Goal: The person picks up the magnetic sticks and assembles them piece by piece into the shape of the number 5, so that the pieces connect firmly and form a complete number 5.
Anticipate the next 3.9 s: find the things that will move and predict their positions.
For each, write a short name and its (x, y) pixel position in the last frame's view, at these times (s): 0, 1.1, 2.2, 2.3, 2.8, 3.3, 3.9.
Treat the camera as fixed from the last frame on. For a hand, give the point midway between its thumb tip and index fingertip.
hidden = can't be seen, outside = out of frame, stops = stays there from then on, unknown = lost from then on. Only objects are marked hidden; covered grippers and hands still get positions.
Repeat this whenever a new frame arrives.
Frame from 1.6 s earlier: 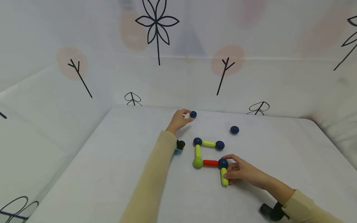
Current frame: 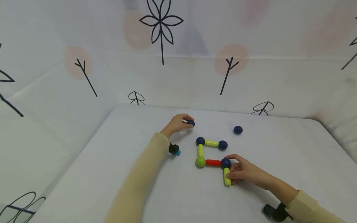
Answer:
dark blue magnetic ball: (191, 123) (198, 142) (221, 182) (222, 184) (225, 188) (228, 190) (228, 190)
left hand: (198, 124) (204, 143) (228, 182) (228, 185) (231, 190) (235, 190) (233, 182)

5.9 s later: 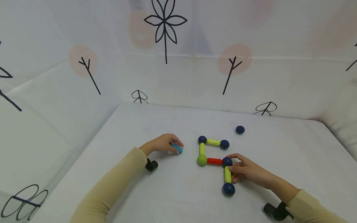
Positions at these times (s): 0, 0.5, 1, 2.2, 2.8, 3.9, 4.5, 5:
light blue magnetic stick: (176, 149) (178, 152) (191, 160) (216, 185) (216, 187) stops
left hand: (186, 150) (186, 153) (198, 162) (222, 187) (223, 188) (208, 160) stops

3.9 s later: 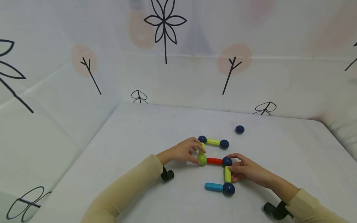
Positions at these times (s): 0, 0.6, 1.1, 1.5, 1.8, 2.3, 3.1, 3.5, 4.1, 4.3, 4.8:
dark blue magnetic ball: (240, 129) (240, 129) (240, 129) (240, 129) (240, 129) (239, 129) (233, 136) (227, 143) (214, 161) (210, 167) (203, 179)
right hand: (233, 163) (243, 151) (248, 137) (249, 130) (248, 129) (245, 130) (239, 137) (233, 144) (219, 162) (214, 168) (207, 181)

